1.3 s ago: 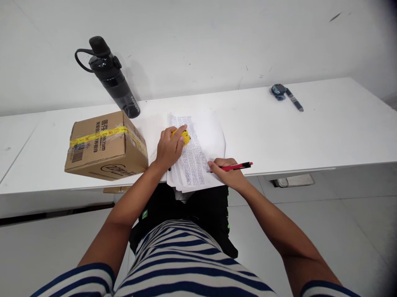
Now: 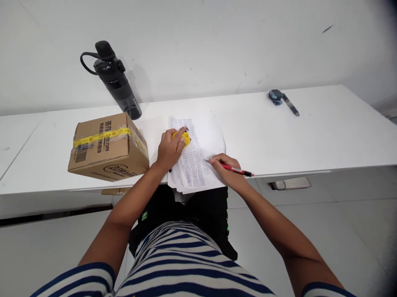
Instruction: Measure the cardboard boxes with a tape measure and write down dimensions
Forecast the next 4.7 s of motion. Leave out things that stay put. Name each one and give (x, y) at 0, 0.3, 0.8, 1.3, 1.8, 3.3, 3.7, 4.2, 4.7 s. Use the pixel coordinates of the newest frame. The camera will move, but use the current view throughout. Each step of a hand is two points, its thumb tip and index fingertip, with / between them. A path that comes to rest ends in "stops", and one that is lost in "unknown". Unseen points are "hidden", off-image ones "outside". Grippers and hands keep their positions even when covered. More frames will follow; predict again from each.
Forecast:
yellow tape measure: (184, 139) (184, 138) (200, 175) (125, 202) (138, 134) (137, 128) (133, 125) (135, 107) (119, 132)
red and black pen: (231, 168) (164, 152) stops
cardboard box with yellow tape and black print: (109, 148) (109, 148) (109, 148) (109, 148) (109, 148) (113, 161) (109, 162) (99, 158) (93, 156)
left hand: (181, 139)/(184, 128) (181, 139)/(184, 128) (184, 178)/(188, 165) (116, 210)/(104, 198) (20, 158)/(24, 172) (81, 138)/(78, 136) (67, 143)/(74, 132) (56, 160)/(62, 148) unknown
right hand: (210, 160)/(211, 163) (209, 156)/(220, 135) (186, 183)/(195, 142) (143, 205)/(95, 192) (150, 146)/(126, 136) (129, 142)/(124, 134) (127, 139)/(126, 133) (124, 122)/(129, 117) (107, 145)/(113, 135)

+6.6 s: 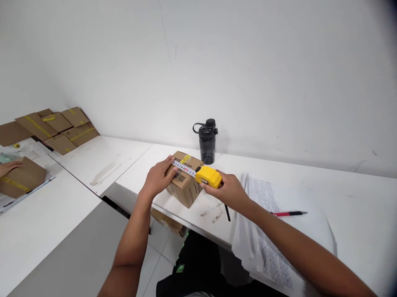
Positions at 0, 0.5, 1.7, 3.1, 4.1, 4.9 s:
yellow tape measure: (208, 177) (207, 175) (225, 174) (222, 176) (225, 178) (226, 178)
cardboard box with yellow tape and black print: (184, 180) (185, 180) (180, 191) (190, 191) stops
left hand: (177, 170)/(176, 159) (177, 170)/(176, 159) (148, 191)/(155, 184) (169, 187)/(165, 177) stops
right hand: (202, 184)/(205, 179) (200, 183)/(203, 178) (220, 186)/(216, 175) (220, 188)/(215, 180) (224, 189)/(218, 182) (224, 189)/(218, 182)

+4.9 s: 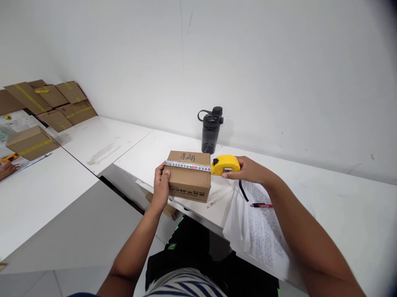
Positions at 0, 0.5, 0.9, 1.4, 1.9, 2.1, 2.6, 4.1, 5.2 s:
yellow tape measure: (226, 166) (225, 166) (215, 165) (240, 160) (250, 234) (269, 207) (273, 193) (273, 185) (273, 185)
red and black pen: (262, 205) (262, 205) (262, 205) (262, 205) (262, 205) (283, 199) (346, 261) (332, 253) (336, 255)
cardboard box with yellow tape and black print: (189, 176) (189, 175) (190, 176) (191, 163) stops
left hand: (167, 170)/(165, 163) (168, 170)/(164, 161) (168, 171)/(165, 166) (171, 167)/(163, 159) (249, 234)/(256, 219) (268, 204)/(262, 203) (278, 192)/(268, 190) (276, 190)/(263, 178) (274, 186)/(274, 177)
right hand: (222, 176)/(217, 169) (220, 176)/(218, 170) (209, 174)/(207, 166) (228, 171)/(231, 158) (269, 259)/(253, 248) (295, 204)/(290, 194) (314, 228)/(294, 231) (288, 223)/(286, 239) (292, 224)/(291, 243)

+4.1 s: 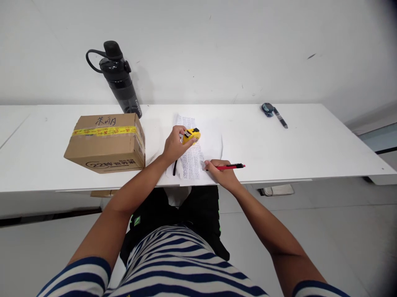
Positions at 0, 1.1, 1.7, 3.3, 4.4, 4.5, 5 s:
yellow tape measure: (191, 136) (191, 136) (191, 137) (137, 156) (118, 197) (91, 213) (82, 175)
red and black pen: (227, 167) (229, 167) (231, 166) hidden (199, 155) stops
left hand: (194, 140)/(183, 134) (192, 137)/(190, 129) (192, 137)/(194, 129) outside/(29, 175) (52, 110)/(69, 121) (79, 106)/(88, 117) (104, 120)/(108, 129)
right hand: (205, 162)/(206, 173) (207, 161)/(209, 174) (208, 160)/(208, 171) (150, 159)/(147, 141) (107, 205)/(81, 191) (76, 226)/(47, 218) (52, 190)/(56, 165)

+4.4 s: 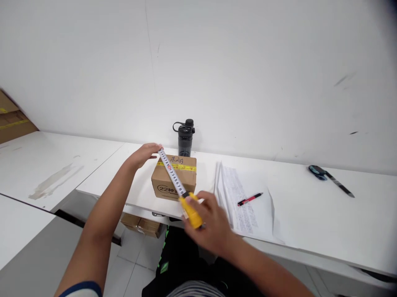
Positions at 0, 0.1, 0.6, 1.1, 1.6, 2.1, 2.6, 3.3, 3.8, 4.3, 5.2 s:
yellow tape measure: (191, 210) (172, 217) (165, 188) (208, 186) (214, 181) (178, 157) (196, 169) (194, 176) (216, 225) (232, 208) (234, 197)
red and black pen: (250, 199) (250, 199) (250, 199) (250, 199) (250, 199) (250, 199) (250, 199) (250, 199) (250, 199) (250, 199) (296, 224)
cardboard box with yellow tape and black print: (174, 177) (174, 177) (174, 177) (174, 177) (166, 172) stops
left hand: (165, 146)/(164, 153) (176, 146)/(174, 152) (184, 155)/(181, 161) (204, 165)/(197, 170) (154, 165)/(157, 157) (132, 161)/(142, 160) (155, 149)/(146, 158) (159, 161)/(157, 169) (184, 210)/(171, 216) (243, 214)/(234, 204) (240, 201)/(231, 197)
right hand: (187, 213)/(185, 194) (167, 221)/(165, 205) (154, 192)/(161, 177) (201, 191)/(216, 176) (206, 183)/(222, 173) (171, 164)/(178, 147) (192, 174)/(190, 159) (190, 179)/(189, 164) (213, 230)/(230, 215) (252, 216)/(242, 196) (272, 207)/(266, 222)

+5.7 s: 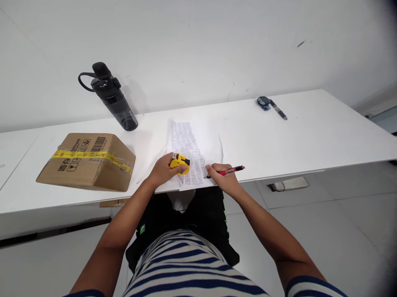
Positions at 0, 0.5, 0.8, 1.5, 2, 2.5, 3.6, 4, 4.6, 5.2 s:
yellow tape measure: (180, 163) (180, 163) (180, 163) (180, 163) (180, 164) (179, 162) (150, 235) (106, 231) (138, 164) (119, 159)
red and black pen: (227, 172) (228, 172) (230, 172) (231, 174) (231, 172) (232, 172) (194, 157) stops
left hand: (185, 166)/(179, 163) (185, 166)/(179, 163) (185, 166)/(180, 163) (186, 166)/(178, 164) (186, 166)/(177, 165) (185, 164)/(179, 154) (140, 279)/(130, 220) (84, 250)/(85, 224) (13, 166)/(21, 158) (58, 158)/(55, 167)
right hand: (206, 166)/(222, 177) (208, 165)/(218, 179) (209, 165)/(218, 179) (210, 164)/(218, 179) (209, 165)/(218, 178) (210, 165)/(220, 179) (163, 227)/(147, 186) (114, 243)/(101, 206) (136, 177)/(139, 158) (108, 172)/(113, 158)

